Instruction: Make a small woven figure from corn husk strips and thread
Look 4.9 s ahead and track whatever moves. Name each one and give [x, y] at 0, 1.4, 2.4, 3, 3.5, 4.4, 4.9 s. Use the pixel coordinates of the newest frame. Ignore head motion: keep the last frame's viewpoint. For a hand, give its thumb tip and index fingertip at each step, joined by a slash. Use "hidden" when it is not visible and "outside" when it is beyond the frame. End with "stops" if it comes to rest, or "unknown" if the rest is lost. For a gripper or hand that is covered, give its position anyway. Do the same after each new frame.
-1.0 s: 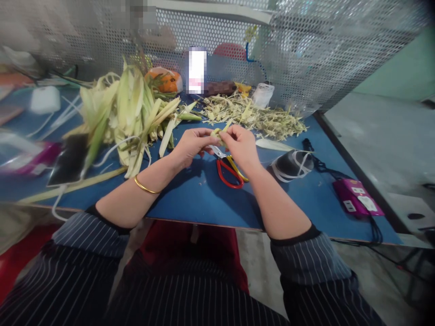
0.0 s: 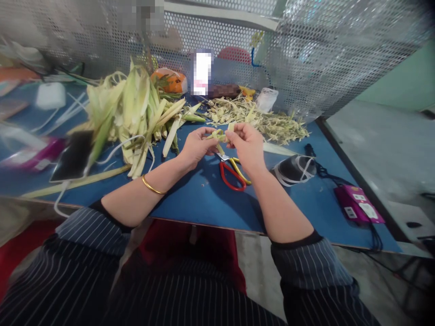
woven corn husk strip figure: [219, 136] [220, 139] [226, 151] [227, 152] [227, 156] [222, 146] [214, 134]
left hand: [221, 141]/[219, 135] [221, 145]/[217, 139] [223, 155]/[224, 149] [232, 157]/[225, 160] [230, 164]/[223, 168] [228, 154]/[224, 157] [216, 132]/[219, 136]
right hand: [227, 131]/[229, 135] [223, 140]/[227, 139] [227, 142]/[228, 143] [230, 134]/[230, 138] [228, 135]/[230, 140] [232, 133]/[233, 141] [225, 134]/[227, 144]

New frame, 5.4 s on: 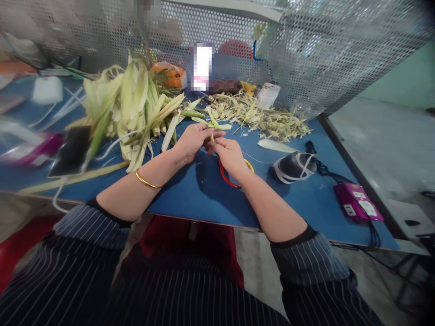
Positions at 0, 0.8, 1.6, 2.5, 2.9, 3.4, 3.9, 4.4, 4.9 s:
woven corn husk strip figure: [213, 128] [217, 131] [212, 129] [221, 143] [224, 151] [225, 151] [226, 156] [221, 146] [220, 133]
left hand: [220, 130]/[214, 135] [218, 138]/[220, 137] [216, 128]/[207, 133] [227, 148]/[215, 150] [230, 156]/[216, 160] [234, 150]/[225, 162] [228, 157]/[222, 165] [226, 140]/[224, 151] [222, 127]/[222, 138]
right hand: [212, 146]/[210, 154] [222, 131]/[226, 132] [224, 132]/[229, 140] [226, 131]/[231, 140] [219, 138]/[224, 144] [223, 130]/[232, 140] [221, 133]/[228, 140] [223, 127]/[230, 139] [244, 120]/[244, 126]

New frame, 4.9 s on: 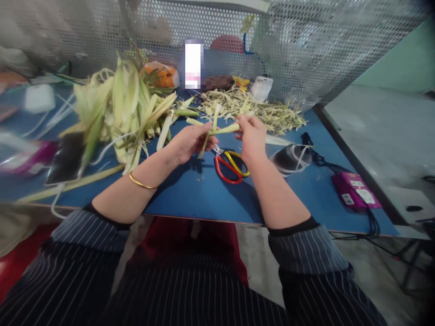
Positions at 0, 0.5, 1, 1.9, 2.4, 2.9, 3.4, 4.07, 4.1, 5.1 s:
woven corn husk strip figure: [213, 131] [209, 122] [203, 122] [202, 129] [205, 132] [205, 129] [208, 138] [214, 143] [213, 144] [215, 141]
left hand: [214, 124]/[215, 136] [214, 125]/[212, 125] [207, 124]/[204, 127] [209, 130]/[206, 134] [211, 133]/[209, 133] [210, 129]/[209, 128] [217, 133]/[207, 144] [218, 143]/[211, 151] [217, 143]/[213, 150] [215, 133]/[214, 144]
right hand: [236, 116]/[237, 123] [206, 136]/[208, 144] [214, 126]/[216, 131] [205, 139]/[209, 150] [200, 141]/[204, 148] [202, 139]/[203, 150] [216, 125]/[215, 129] [216, 129]/[216, 126] [215, 130]/[214, 130] [218, 120]/[218, 131]

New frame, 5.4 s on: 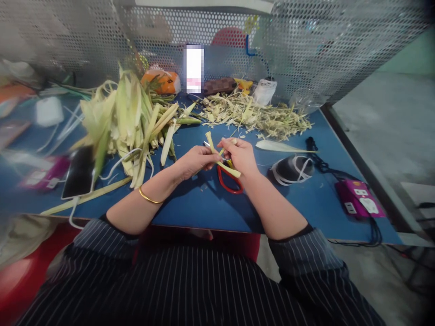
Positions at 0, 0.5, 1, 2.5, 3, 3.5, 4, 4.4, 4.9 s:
woven corn husk strip figure: [220, 158] [213, 145] [211, 136] [215, 154] [218, 157] [208, 141] [207, 139] [225, 142] [217, 152]
left hand: [222, 158]/[219, 164] [215, 141]/[218, 147] [215, 139]/[215, 137] [224, 153]/[223, 156] [225, 159]/[225, 163] [212, 140]/[215, 140] [212, 138]/[214, 139] [202, 144]/[207, 137] [221, 151]/[222, 150]
right hand: [219, 137]/[221, 145] [239, 125]/[234, 127] [209, 149]/[209, 158] [217, 144]/[215, 145] [219, 142]/[217, 144] [220, 140]/[222, 149] [225, 134]/[225, 138] [239, 123]/[236, 135] [220, 135]/[223, 144]

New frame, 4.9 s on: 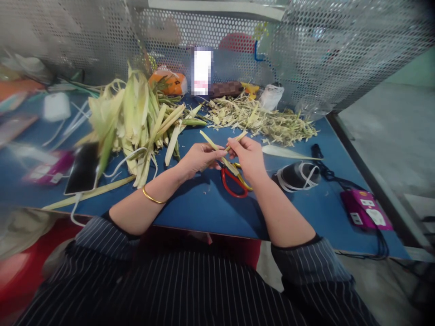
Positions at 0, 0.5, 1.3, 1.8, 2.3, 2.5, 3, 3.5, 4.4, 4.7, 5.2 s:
woven corn husk strip figure: [223, 155] [227, 156] [226, 164] [219, 159] [214, 149] [217, 148] [215, 142] [224, 146] [213, 141] [221, 148] [221, 147]
left hand: [227, 154]/[227, 152] [231, 158]/[230, 157] [229, 166]/[224, 173] [223, 156]/[216, 167] [223, 146]/[218, 153] [219, 147]/[223, 144] [218, 141]/[219, 139] [224, 147]/[226, 144] [216, 145]/[217, 139] [222, 155]/[226, 153] [225, 154]/[222, 149]
right hand: [227, 138]/[229, 147] [235, 133]/[239, 143] [225, 143]/[232, 153] [229, 144]/[230, 146] [219, 153]/[215, 155] [221, 151]/[219, 153] [215, 154]/[211, 154] [228, 145]/[230, 151] [218, 153]/[212, 152] [226, 145]/[229, 151] [224, 146]/[229, 152]

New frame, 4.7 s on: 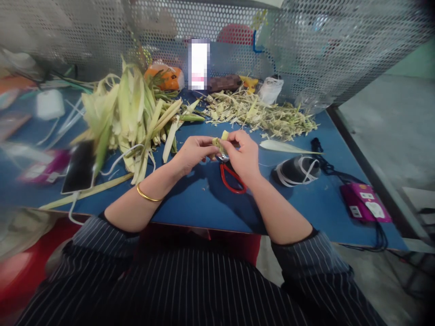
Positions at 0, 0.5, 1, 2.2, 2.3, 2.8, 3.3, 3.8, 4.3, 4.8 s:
woven corn husk strip figure: [219, 143] [219, 142] [213, 137] [218, 147] [219, 149] [223, 159] [222, 160] [224, 158] [219, 149] [220, 150]
left hand: [220, 151]/[224, 149] [223, 150]/[220, 144] [213, 141]/[207, 134] [218, 155]/[216, 145] [219, 157]/[220, 151] [223, 163]/[223, 166] [229, 161]/[225, 168] [228, 163]/[226, 169] [225, 153]/[221, 156] [228, 153]/[224, 156]
right hand: [224, 140]/[227, 147] [222, 142]/[227, 148] [219, 147]/[217, 141] [221, 147]/[223, 145] [221, 145]/[222, 143] [221, 146]/[224, 150] [222, 141]/[225, 148] [224, 137]/[227, 144] [221, 141]/[224, 145] [228, 137]/[229, 142]

